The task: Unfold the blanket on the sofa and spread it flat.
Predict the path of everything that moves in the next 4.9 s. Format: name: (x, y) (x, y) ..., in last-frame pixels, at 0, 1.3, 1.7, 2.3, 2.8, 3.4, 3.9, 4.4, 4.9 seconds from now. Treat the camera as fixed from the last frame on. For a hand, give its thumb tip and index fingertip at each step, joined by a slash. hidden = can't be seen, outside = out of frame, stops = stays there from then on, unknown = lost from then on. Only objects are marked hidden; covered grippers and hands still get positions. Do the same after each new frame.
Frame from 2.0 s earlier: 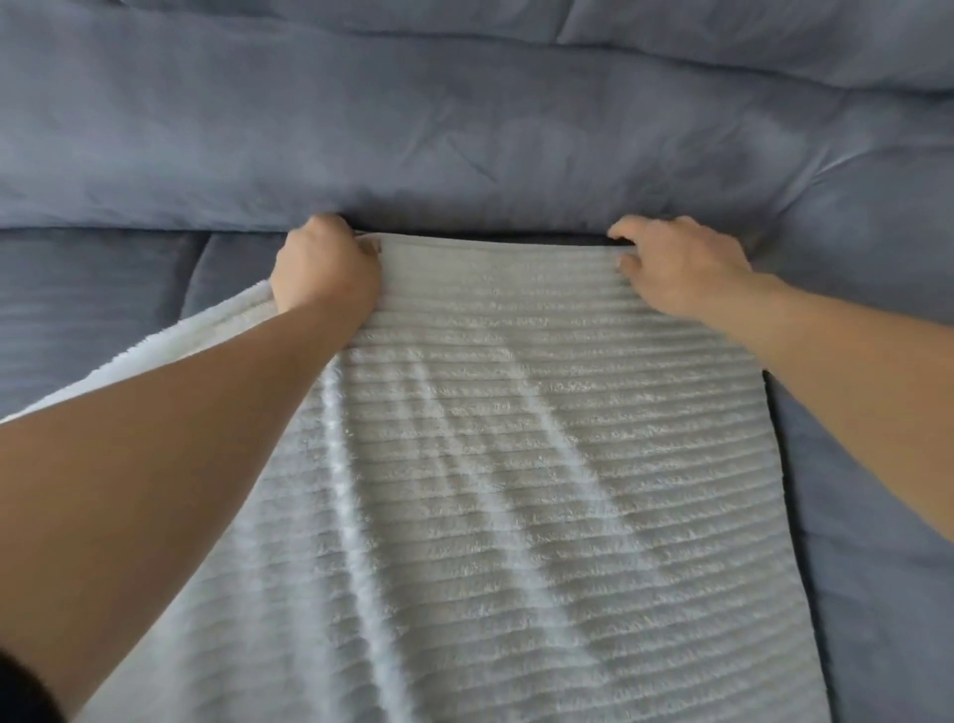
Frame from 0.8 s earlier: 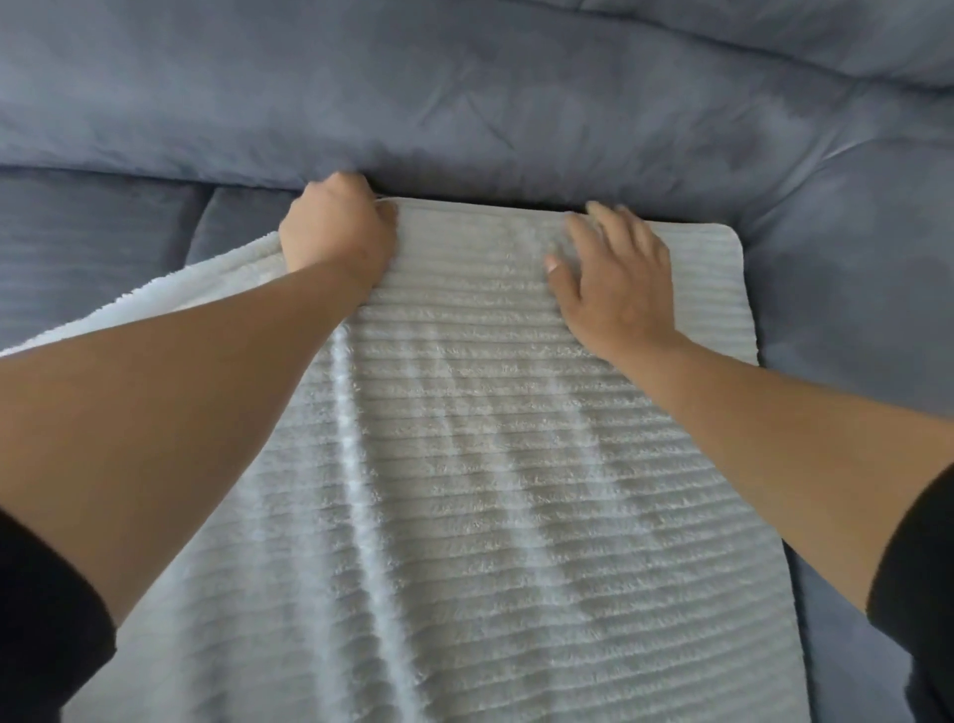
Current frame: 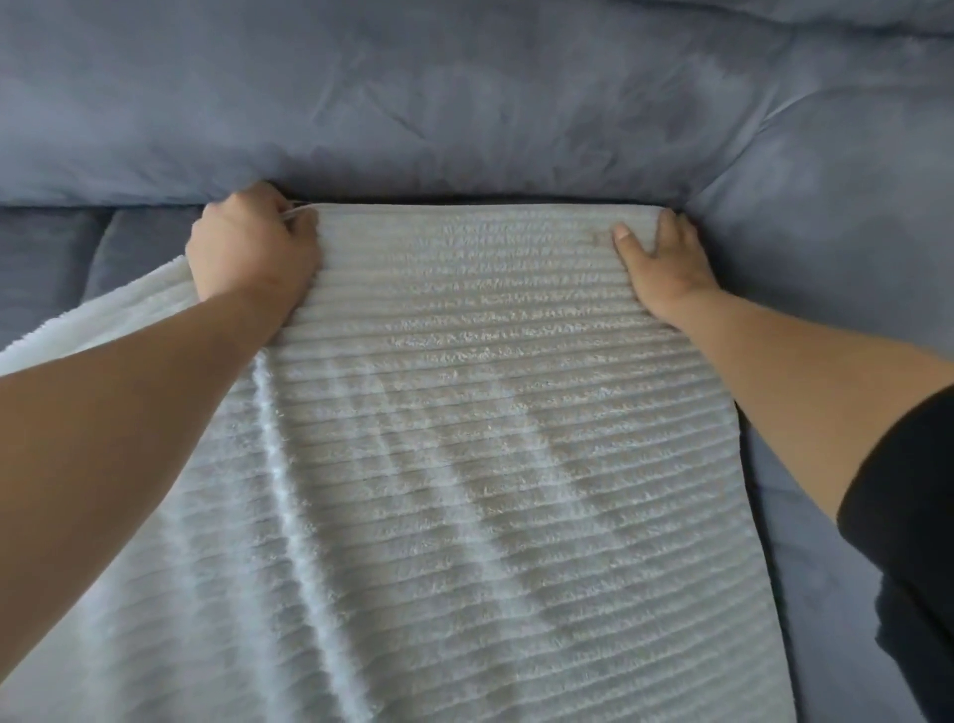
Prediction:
light gray ribbed blanket: (440, 477) (438, 547) (363, 561) (286, 545) (215, 544) (272, 537) (109, 580) (93, 589) (162, 553)
left hand: (301, 218)/(284, 215) (443, 437)/(407, 359) (178, 341)/(184, 332) (79, 260)/(92, 261) (109, 250)/(97, 257) (134, 220)/(120, 244) (71, 266)/(50, 296) outside outside
right hand: (615, 224)/(664, 210) (671, 401)/(703, 350) (559, 313)/(545, 307) (326, 208)/(321, 207) (341, 221)/(327, 238) (265, 216)/(249, 215) (217, 230)/(193, 198) (224, 232)/(200, 192) (208, 214)/(204, 225)

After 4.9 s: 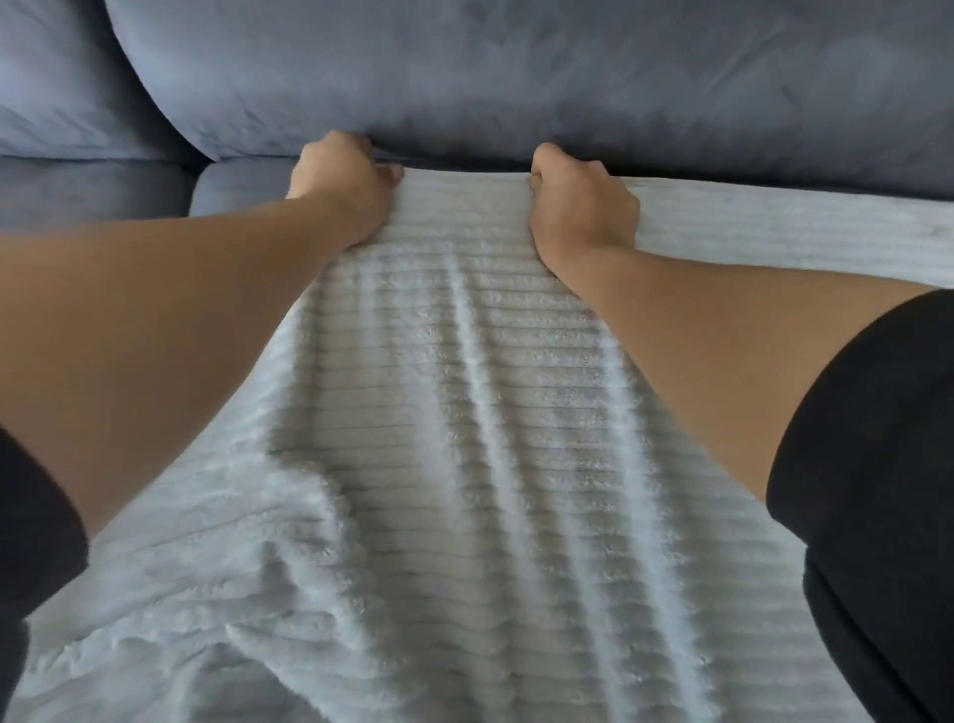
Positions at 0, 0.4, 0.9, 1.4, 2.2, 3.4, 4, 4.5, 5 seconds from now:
light gray ribbed blanket: (462, 470) (414, 479) (331, 470) (397, 467) (247, 463) (226, 464) (184, 459) (242, 457) (161, 473)
left hand: (394, 166)/(372, 170) (388, 170)/(369, 193) (250, 173)/(259, 169) (281, 170)/(275, 180) (187, 173)/(166, 162) (147, 192)/(155, 194) (90, 170)/(57, 174) (107, 168)/(81, 182) (28, 176)/(7, 177)
right hand: (563, 175)/(552, 186) (451, 186)/(443, 170) (454, 188)/(446, 173) (394, 172)/(382, 171) (402, 196)/(397, 157) (270, 175)/(271, 160) (282, 181)/(276, 159) (240, 161)/(270, 160) (250, 167)/(281, 166)

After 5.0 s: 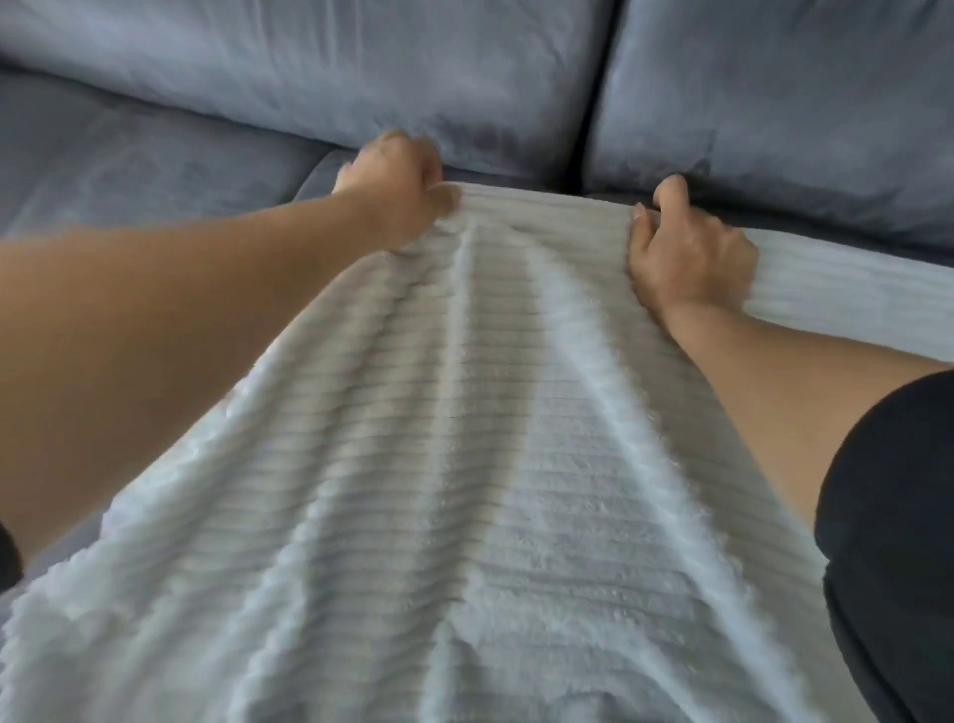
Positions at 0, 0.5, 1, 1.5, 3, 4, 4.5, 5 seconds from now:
light gray ribbed blanket: (462, 477) (519, 559) (454, 587) (454, 587) (457, 470) (416, 444) (382, 431) (367, 415)
left hand: (453, 190)/(434, 188) (298, 289)/(296, 296) outside (108, 331)/(158, 306) (446, 227)/(453, 228) (359, 163)/(350, 161) (304, 164)/(322, 164) (279, 134)/(243, 149)
right hand: (647, 210)/(669, 211) (629, 333)/(662, 285) (543, 650)/(496, 687) (496, 260)/(485, 275) (494, 196)/(499, 201) (505, 196)/(496, 189) (445, 208)/(449, 176) (456, 198)/(451, 177)

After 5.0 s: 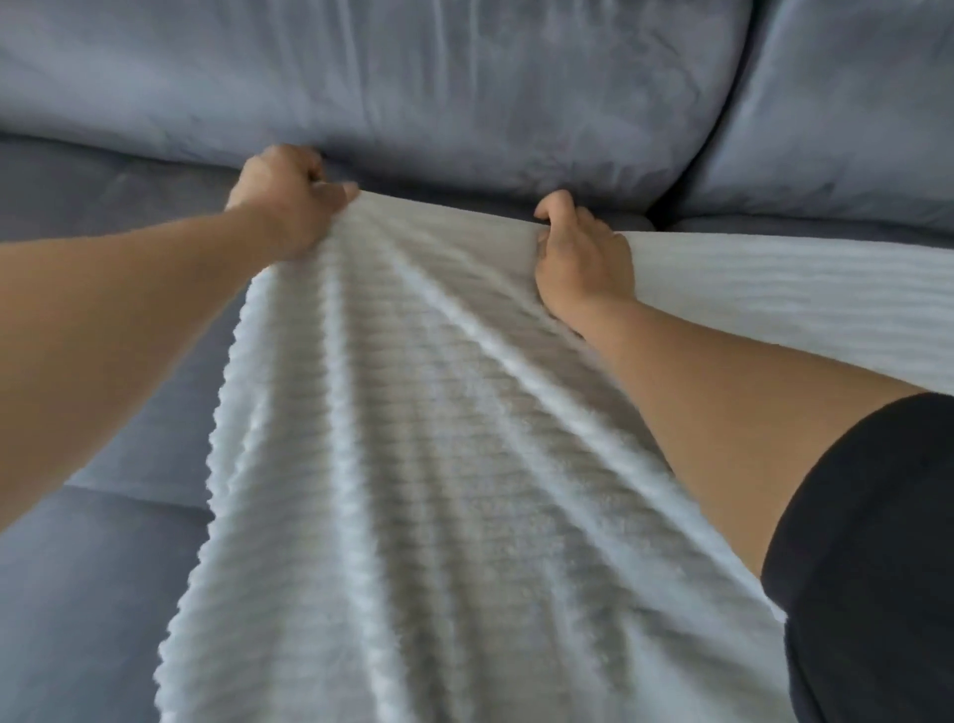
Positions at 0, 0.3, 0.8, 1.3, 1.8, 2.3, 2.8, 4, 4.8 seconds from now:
light gray ribbed blanket: (492, 477) (494, 463) (463, 463) (416, 426) (419, 444) (388, 430) (411, 414) (400, 423) (397, 437)
left hand: (352, 187)/(314, 207) (357, 192)/(323, 220) (357, 189)/(321, 218) (254, 197)/(224, 194) (266, 209)/(240, 214) (229, 211)/(221, 215) (193, 249)/(186, 266) (202, 254)/(188, 277) (120, 340)/(129, 374)
right hand: (555, 237)/(544, 216) (544, 228)/(539, 224) (423, 205)/(438, 212) (424, 203)/(439, 208) (332, 206)/(340, 214) (265, 213)/(285, 214) (168, 224)/(197, 230) (184, 191)/(163, 184) (195, 211)/(205, 200)

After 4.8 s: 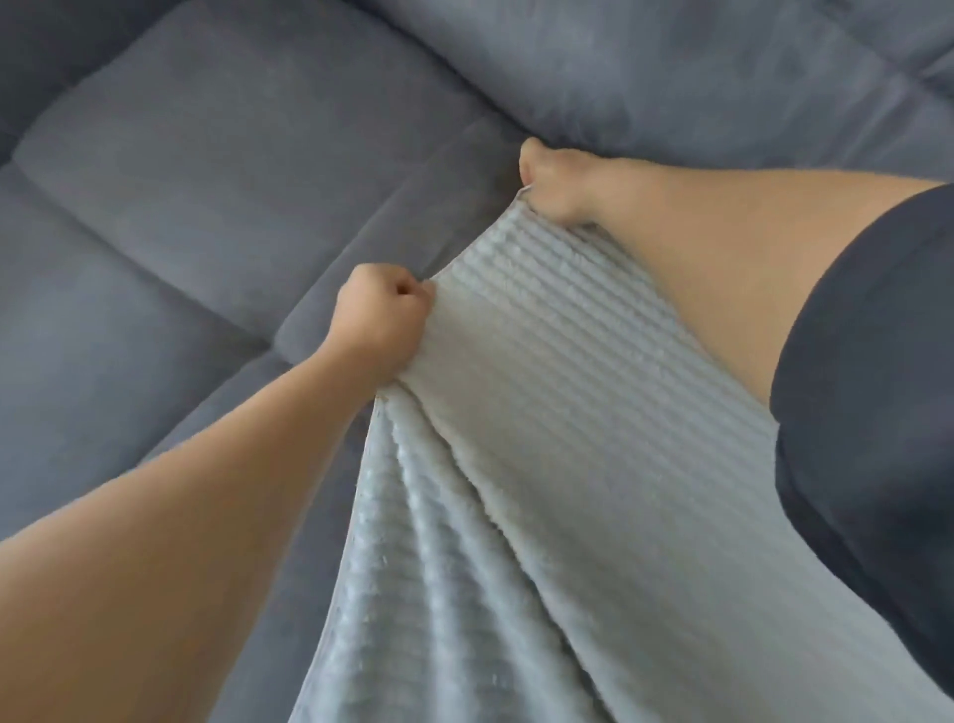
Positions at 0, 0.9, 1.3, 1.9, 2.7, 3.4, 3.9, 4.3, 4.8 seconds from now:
light gray ribbed blanket: (611, 499) (601, 507) (592, 525) (583, 550) (549, 626) (493, 669) outside outside outside
left hand: (423, 280)/(412, 314) (438, 294)/(424, 324) (400, 365)/(395, 394) (370, 350)/(366, 380) (302, 434)/(290, 463) (214, 547)/(212, 594) (219, 529)/(199, 569) outside (73, 714)/outside
right hand: (536, 191)/(540, 181) (513, 211)/(539, 203) (483, 263)/(466, 272) (442, 303)/(451, 304) (387, 392)/(415, 403) (344, 418)/(366, 407) (278, 521)/(284, 517) (273, 522)/(276, 523) (218, 584)/(229, 567)

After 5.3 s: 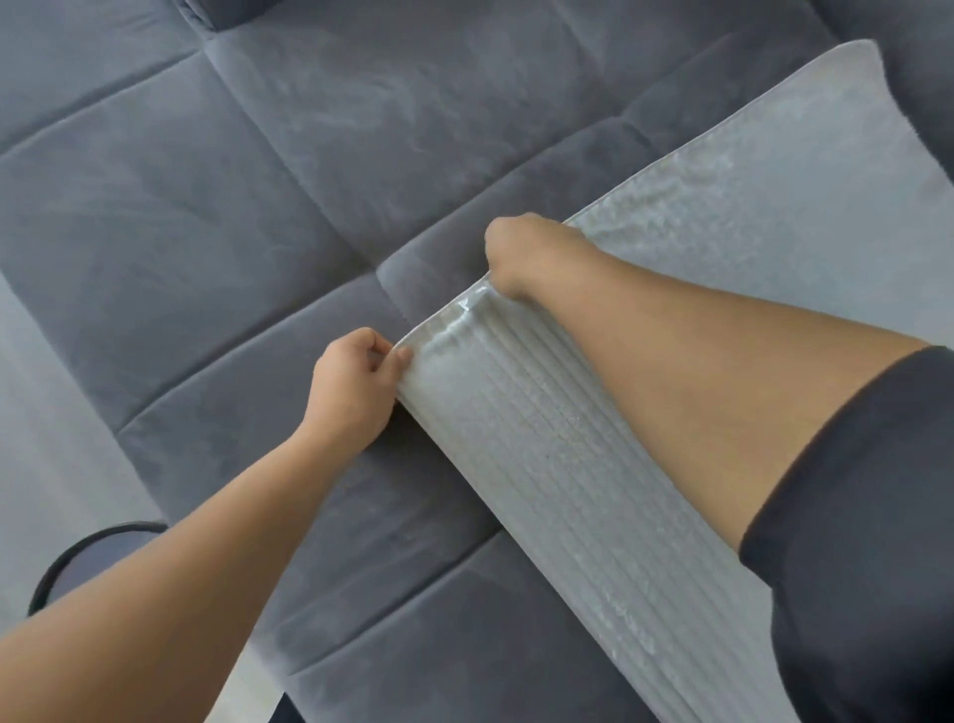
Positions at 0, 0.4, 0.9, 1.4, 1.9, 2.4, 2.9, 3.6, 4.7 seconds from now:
light gray ribbed blanket: (686, 432) (810, 394) (861, 432) (723, 420) (723, 420) (723, 420) outside outside outside
left hand: (401, 349)/(394, 369) (445, 365)/(469, 331) (645, 377)/(643, 317) (776, 549)/(814, 482) (674, 719)/(708, 643) outside outside outside outside
right hand: (513, 267)/(504, 266) (563, 316)/(573, 284) (688, 461)/(733, 420) (830, 549)/(889, 532) outside outside outside outside outside

